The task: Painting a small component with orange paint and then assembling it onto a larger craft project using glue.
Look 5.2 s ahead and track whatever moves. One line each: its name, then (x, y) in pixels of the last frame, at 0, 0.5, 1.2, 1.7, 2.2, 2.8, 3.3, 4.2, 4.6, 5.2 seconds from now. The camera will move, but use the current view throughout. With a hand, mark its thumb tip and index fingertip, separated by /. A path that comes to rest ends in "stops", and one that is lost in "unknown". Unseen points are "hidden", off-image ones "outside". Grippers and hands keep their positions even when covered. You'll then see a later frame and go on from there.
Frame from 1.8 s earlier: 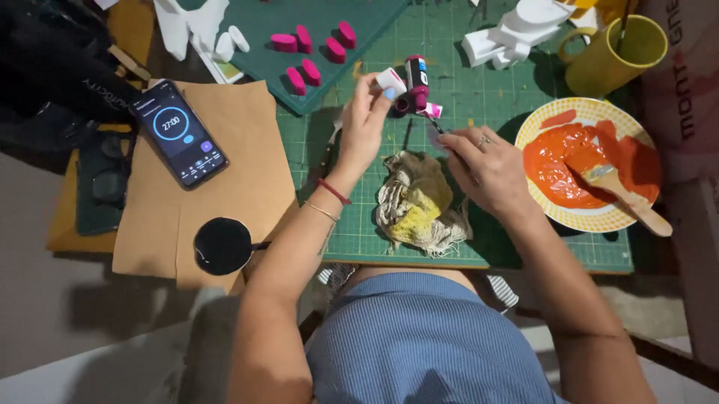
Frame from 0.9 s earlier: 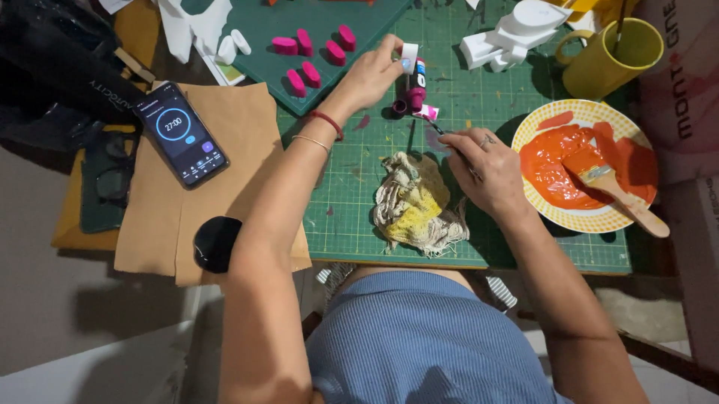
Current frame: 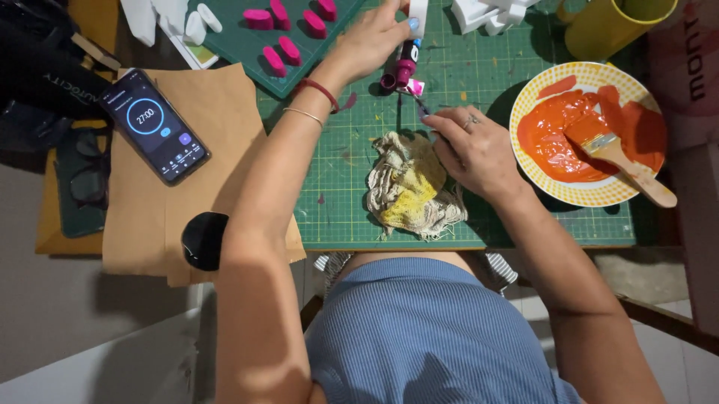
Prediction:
small white oval craft piece, partly pink: (418, 13) (426, 17) (434, 23) (432, 26) (408, 19) (392, 42) (386, 62) stops
thin black paintbrush: (434, 121) (427, 118) (433, 107) (448, 114) (504, 96) (500, 45) (492, 69) (495, 71) (492, 75) (488, 82)
small magenta paint bottle: (407, 59) (409, 59) (420, 58) (424, 60) (413, 59) stops
left hand: (410, 25)/(409, 23) (424, 28)/(420, 18) (427, 28)/(427, 25) (424, 30)/(427, 27) (403, 28)/(405, 23) (384, 58)/(393, 31) (376, 69)/(392, 50) (376, 73)/(389, 50) (373, 67)/(391, 52) (373, 67)/(390, 51)
right hand: (437, 133)/(427, 118) (427, 133)/(420, 116) (429, 124)/(424, 100) (445, 119)/(441, 103) (510, 92)/(490, 89) (539, 41)/(509, 44) (500, 63)/(479, 61) (500, 62)/(477, 60) (492, 68)/(468, 71) (481, 74)/(459, 77)

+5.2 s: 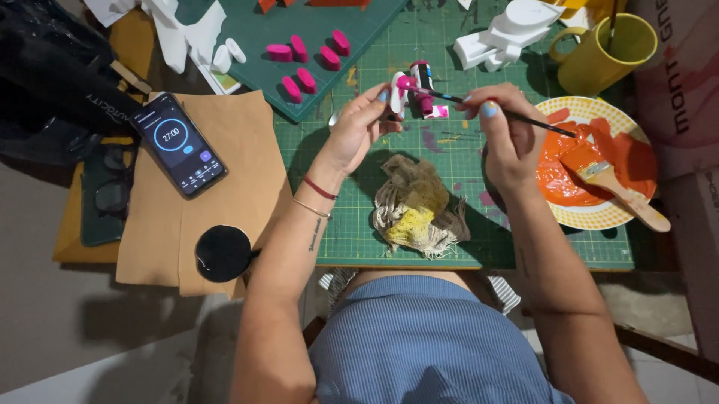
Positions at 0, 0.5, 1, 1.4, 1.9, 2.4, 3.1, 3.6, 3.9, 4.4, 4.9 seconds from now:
small white oval craft piece, partly pink: (398, 92) (399, 92) (397, 92) (395, 89) (391, 86) (395, 89) (397, 91) (395, 90) (388, 84) stops
thin black paintbrush: (490, 109) (488, 113) (494, 108) (503, 106) (486, 117) (484, 113) (481, 114) (478, 117) (477, 117) (471, 122) (475, 117)
left hand: (385, 95)/(401, 82) (386, 96)/(402, 84) (384, 96)/(400, 84) (382, 93)/(397, 80) (377, 91)/(387, 76) (381, 94)/(393, 77) (385, 95)/(396, 79) (381, 93)/(394, 77) (377, 92)/(384, 75) stops
right hand: (484, 102)/(464, 105) (481, 107)/(461, 110) (492, 100)/(471, 104) (505, 97)/(481, 101) (485, 116)/(467, 112) (482, 110)/(465, 108) (478, 110)/(461, 110) (472, 114)/(457, 112) (475, 119)/(462, 112) (463, 126)/(457, 122) (473, 121)/(460, 119)

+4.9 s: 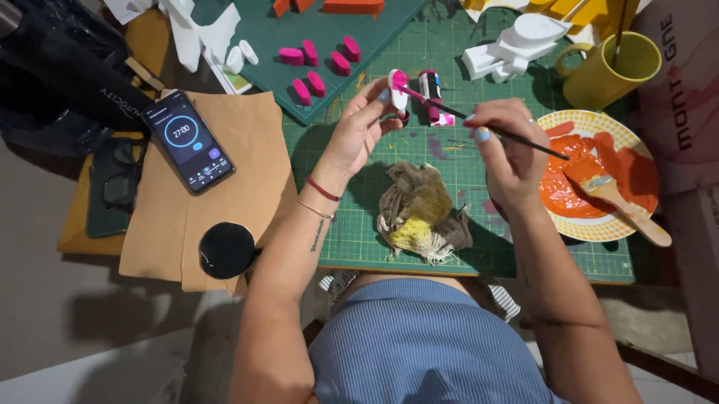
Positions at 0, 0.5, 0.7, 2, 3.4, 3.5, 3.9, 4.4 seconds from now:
thin black paintbrush: (483, 123) (475, 128) (466, 132) (464, 138) (462, 145) (461, 142) (464, 146) (487, 126)
right hand: (481, 127)/(468, 125) (473, 133)/(461, 127) (470, 139)/(459, 133) (466, 146)/(455, 138) (466, 152)/(451, 145) (463, 150)/(447, 142) (464, 152)/(449, 147) (486, 123)/(471, 123)

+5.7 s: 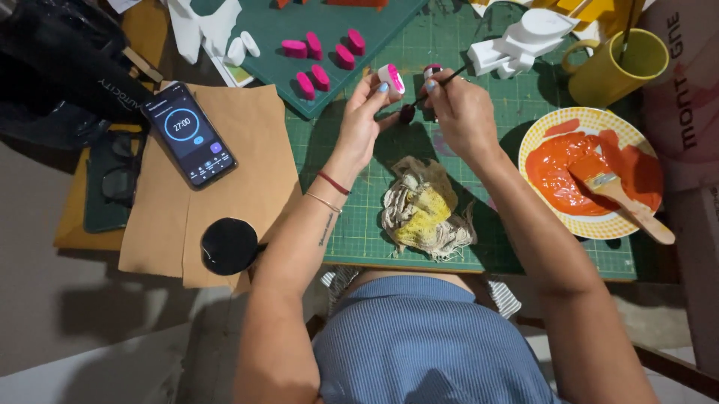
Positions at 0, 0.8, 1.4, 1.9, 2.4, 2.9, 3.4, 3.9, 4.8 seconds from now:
thin black paintbrush: (437, 88) (438, 81) (473, 120) (465, 119) (471, 125) (462, 129) (460, 132) (464, 132) (469, 127)
right hand: (432, 82)/(427, 91) (430, 79)/(426, 78) (474, 121)/(453, 114) (467, 127)/(451, 116) (471, 126)/(452, 121) (463, 132)/(445, 127) (459, 138)/(442, 131) (463, 136)/(447, 130) (470, 133)/(453, 122)

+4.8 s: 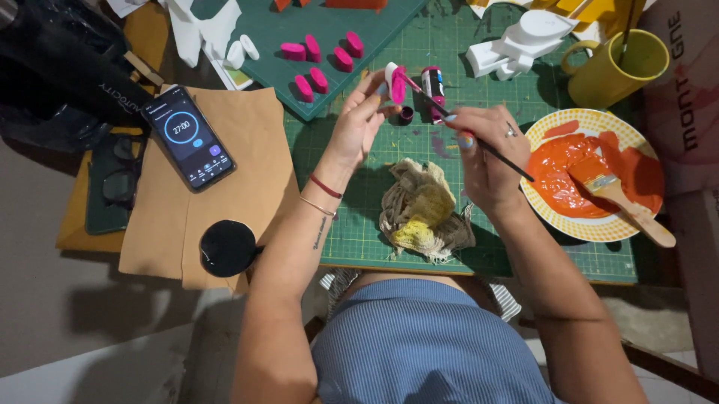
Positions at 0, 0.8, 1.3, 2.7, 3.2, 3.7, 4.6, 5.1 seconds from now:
small white oval craft piece, partly pink: (395, 83) (388, 77) (386, 80) (394, 71) (432, 59) (439, 67) (429, 69) (429, 69)
thin black paintbrush: (466, 128) (492, 120) (470, 105) (473, 111) (494, 109) (489, 137) (446, 154) (452, 144)
left hand: (384, 91)/(393, 70) (381, 85)/(388, 67) (380, 89)/(384, 74) (387, 80)/(388, 64) (422, 70)/(423, 49) (430, 71)/(433, 62) (422, 74)/(424, 58) (422, 75)/(427, 61)
right hand: (467, 134)/(450, 123) (487, 115)/(468, 115) (461, 100)/(451, 104) (468, 111)/(460, 98) (493, 111)/(486, 103) (490, 141)/(481, 128) (446, 173)/(438, 155) (448, 148)/(445, 136)

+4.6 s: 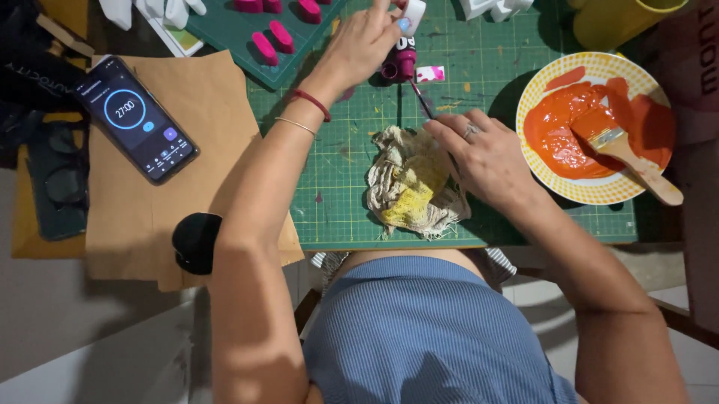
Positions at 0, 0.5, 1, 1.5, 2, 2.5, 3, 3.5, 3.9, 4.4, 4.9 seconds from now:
small white oval craft piece, partly pink: (412, 16) (413, 16) (413, 17) outside (385, 46) (384, 43) (376, 42) (381, 43) (382, 46) (383, 46) (375, 41)
thin black paintbrush: (437, 123) (444, 111) (476, 97) (532, 24) (512, 58) (468, 72) (476, 71) (472, 76) (475, 74) (481, 69) (488, 64)
left hand: (405, 23)/(406, 2) (405, 25)/(409, 6) (402, 24)/(408, 8) (381, 4)/outside (368, 55)/(377, 33) (377, 65)/(375, 31) (372, 62)/(372, 30) (375, 63)/(371, 30) (377, 65)/(371, 30) (378, 65)/(372, 30) (367, 63)/(366, 30)
right hand: (438, 145)/(428, 124) (440, 116)/(435, 102) (479, 98)/(463, 90) (563, 21)/(548, 24) (512, 53)/(495, 46) (466, 65)/(447, 67) (472, 64)/(450, 70) (466, 70)/(446, 72) (471, 67)/(450, 68) (474, 63)/(456, 62) (483, 62)/(469, 52)

